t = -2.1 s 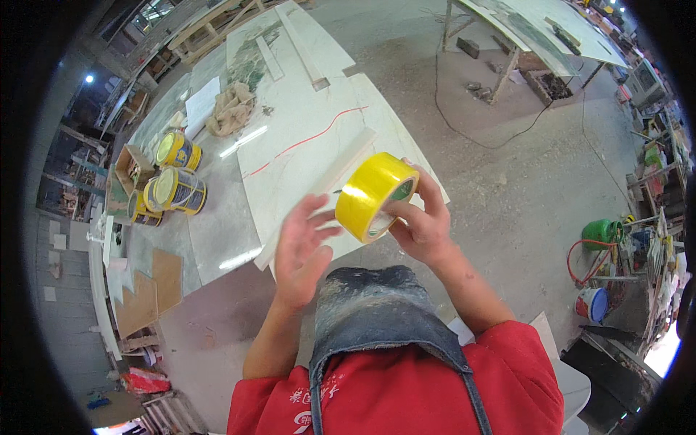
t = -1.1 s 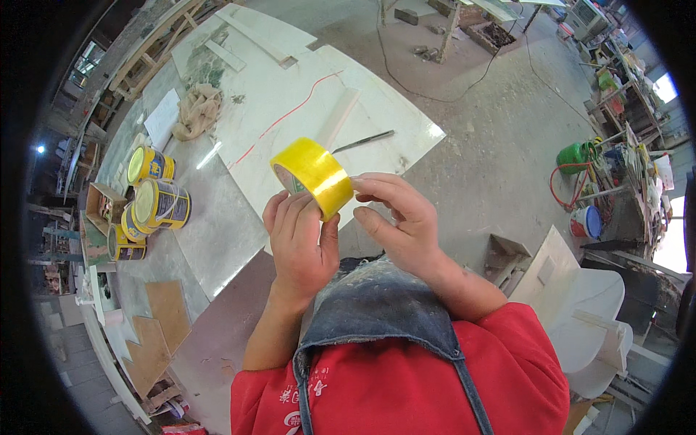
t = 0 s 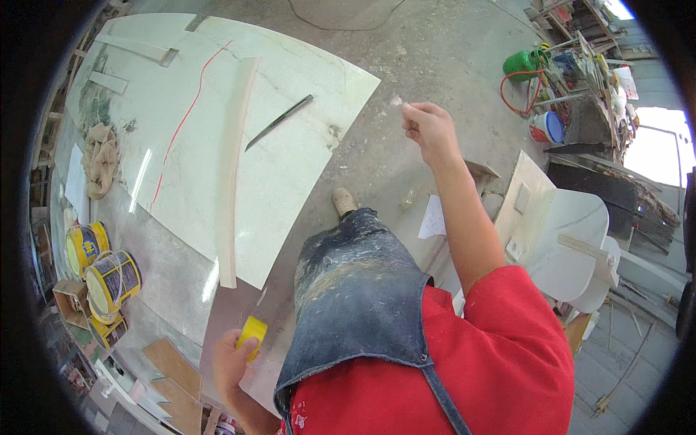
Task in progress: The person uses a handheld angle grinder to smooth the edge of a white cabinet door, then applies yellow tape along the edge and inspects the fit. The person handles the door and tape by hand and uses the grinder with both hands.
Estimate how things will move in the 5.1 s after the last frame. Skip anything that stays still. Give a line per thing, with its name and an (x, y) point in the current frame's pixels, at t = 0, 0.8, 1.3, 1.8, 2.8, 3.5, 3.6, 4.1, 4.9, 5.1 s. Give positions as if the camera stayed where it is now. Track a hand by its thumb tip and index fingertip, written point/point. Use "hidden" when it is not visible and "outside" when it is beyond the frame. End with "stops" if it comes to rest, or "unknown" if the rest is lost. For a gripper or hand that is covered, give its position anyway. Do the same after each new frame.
yellow tape roll: (252, 336) (250, 315) (248, 313) (251, 313) (259, 307) (258, 316) (258, 316) (259, 318) (254, 332) (249, 334)
left hand: (258, 339)/(253, 338) (249, 312)/(250, 319) (245, 311)/(246, 319) (247, 310)/(246, 317) (259, 302)/(252, 299) (255, 311)/(249, 300) (255, 312)/(249, 301) (254, 313)/(249, 300) (245, 330)/(240, 314) (241, 330)/(235, 312)
right hand: (402, 106)/(403, 110) (379, 85)/(383, 90) (378, 84)/(382, 89) (380, 84)/(384, 90) (388, 75)/(397, 83) (378, 77)/(391, 87) (378, 77)/(391, 88) (361, 97)/(382, 106) (314, 244)/(294, 219) (291, 272)/(270, 257)

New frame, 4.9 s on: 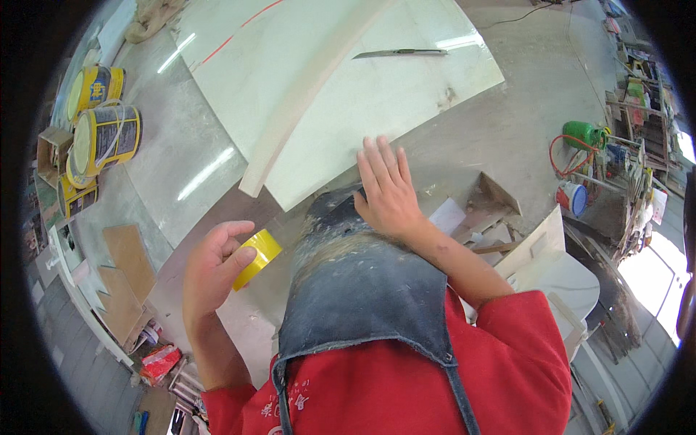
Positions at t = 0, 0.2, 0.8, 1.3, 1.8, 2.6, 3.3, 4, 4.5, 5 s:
yellow tape roll: (257, 258) (253, 258) (268, 232) (270, 231) (272, 227) (264, 231) stops
slim utility knife: (400, 52) (400, 52) (400, 52) (400, 52) (400, 52) (400, 52) (399, 58) (299, 215) (297, 218) (314, 250)
left hand: (248, 252)/(248, 229) (247, 251)/(245, 225) (268, 223)/(266, 209) (268, 222)/(267, 208) (269, 219)/(267, 206) (260, 222)/(259, 208) (274, 220)/(275, 207) (282, 210)/(283, 211) stops
right hand: (364, 189)/(361, 154) (322, 206)/(308, 180) (365, 241)/(357, 229) (373, 234)/(365, 220) (311, 225)/(291, 199) (493, 110)/(487, 72) (428, 62)/(428, 57) (321, 224)/(327, 214) (315, 229)/(324, 222) (333, 258)/(341, 248)

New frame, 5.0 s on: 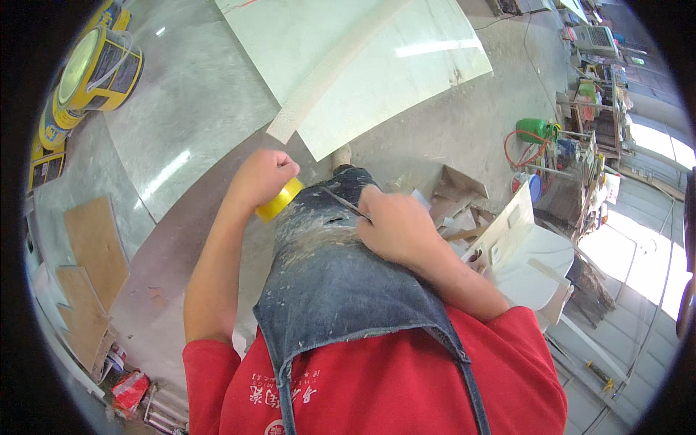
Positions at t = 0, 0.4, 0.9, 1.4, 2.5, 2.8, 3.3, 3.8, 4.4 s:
yellow tape roll: (280, 198) (181, 155) (166, 133) stops
slim utility knife: (347, 204) (350, 164) (411, 64) (391, 51) stops
long narrow white edge strip: (332, 62) (332, 62) (332, 62) (355, 38) (402, 157) (410, 143) (383, 123) (384, 107) (385, 104)
left hand: (295, 170)/(289, 175) (202, 160)/(195, 145) (237, 135)/(215, 115) (257, 145)/(249, 130) (290, 213)/(283, 194) (298, 209)/(281, 194) (301, 186)/(279, 179) (315, 157)/(289, 157) (315, 153)/(290, 153)
right hand: (365, 213)/(371, 203) (374, 185)/(376, 183) (406, 74)/(407, 71) (396, 72)/(376, 66) (478, 125)/(472, 119) (462, 111)/(455, 109) (453, 96)/(445, 85) (453, 91)/(448, 76) (461, 90)/(457, 73)

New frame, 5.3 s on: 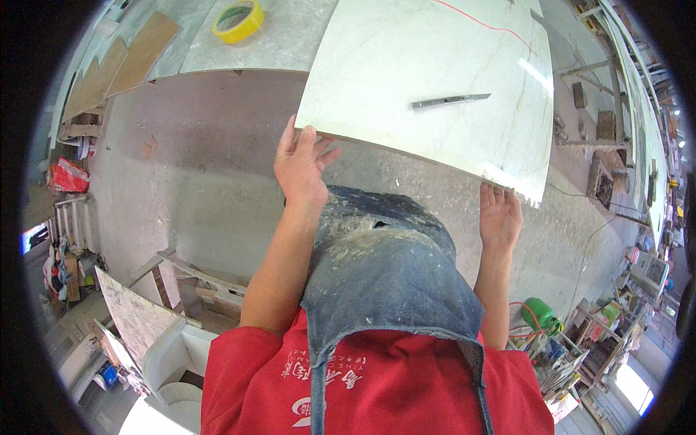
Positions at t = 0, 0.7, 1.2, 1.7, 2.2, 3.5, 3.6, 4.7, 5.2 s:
long narrow white edge strip: (415, 158) (415, 160) (430, 163) (433, 164) (417, 162) stops
left hand: (311, 129)/(301, 118) (307, 130)/(295, 120) (295, 132)/(283, 120) (293, 129)/(282, 121) (308, 133)/(288, 124) (313, 132)/(299, 128) (313, 132)/(299, 127) (311, 133)/(323, 125) (346, 138)/(357, 125)

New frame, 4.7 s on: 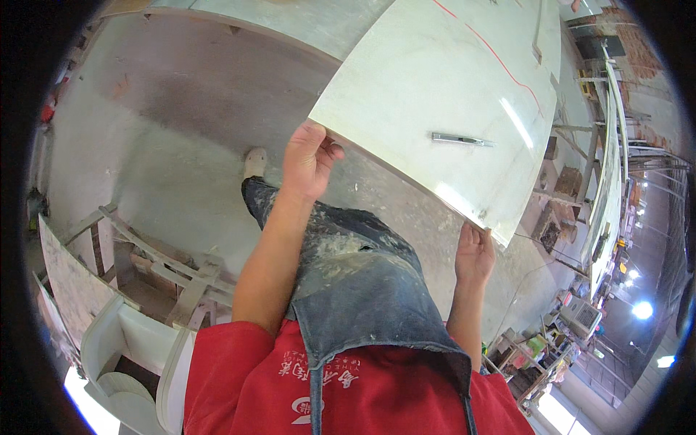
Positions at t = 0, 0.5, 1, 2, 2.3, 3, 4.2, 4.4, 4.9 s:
long narrow white edge strip: (407, 179) (409, 181) (409, 184) (409, 188) (423, 194) (457, 212) (479, 228) (477, 229) (443, 200)
left hand: (315, 125)/(329, 120) (352, 143)/(363, 130) (385, 167)/(389, 155) (318, 133)/(304, 118) (415, 191)/(424, 173) (447, 205)/(458, 190) (486, 228)/(499, 215) (487, 230)/(500, 216) (403, 172)/(422, 156)
right hand: (490, 231)/(483, 220) (489, 231)/(482, 220) (486, 231)/(479, 220) (480, 228)/(474, 218) (478, 226)/(471, 216) (477, 221)/(470, 210) (486, 234)/(474, 206) (482, 234)/(475, 205) (485, 228)/(470, 210)

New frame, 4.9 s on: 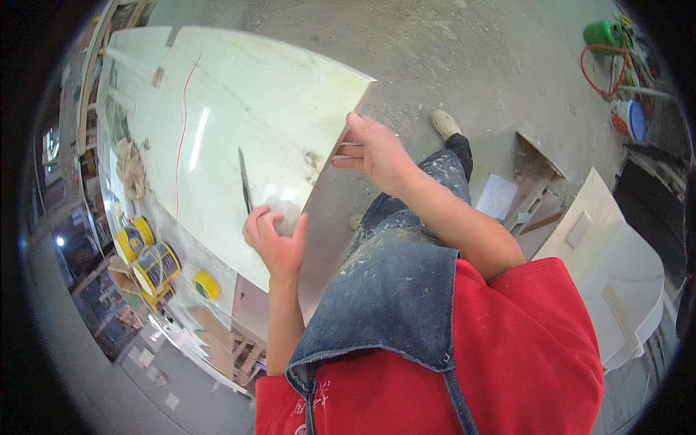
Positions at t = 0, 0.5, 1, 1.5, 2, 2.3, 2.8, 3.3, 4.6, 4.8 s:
long narrow white edge strip: (318, 184) (318, 195) (326, 194) (334, 191) (329, 199) (326, 197) (331, 162) (343, 143) (354, 126) (354, 127)
left hand: (301, 219)/(278, 218) (277, 283)/(259, 288) (281, 277)/(285, 258) (285, 264)/(288, 248) (275, 285)/(276, 268) (272, 288)/(280, 275) (336, 120)/(333, 80) (357, 106)/(366, 77) (357, 102)/(366, 86) (358, 102)/(366, 86)
right hand: (351, 113)/(338, 125) (347, 119)/(349, 115) (329, 168)/(326, 152) (345, 140)/(348, 124) (377, 84)/(377, 80) (368, 100)/(369, 95) (336, 132)/(340, 125) (334, 134)/(342, 132) (336, 136)/(342, 136) (335, 139)/(342, 138)

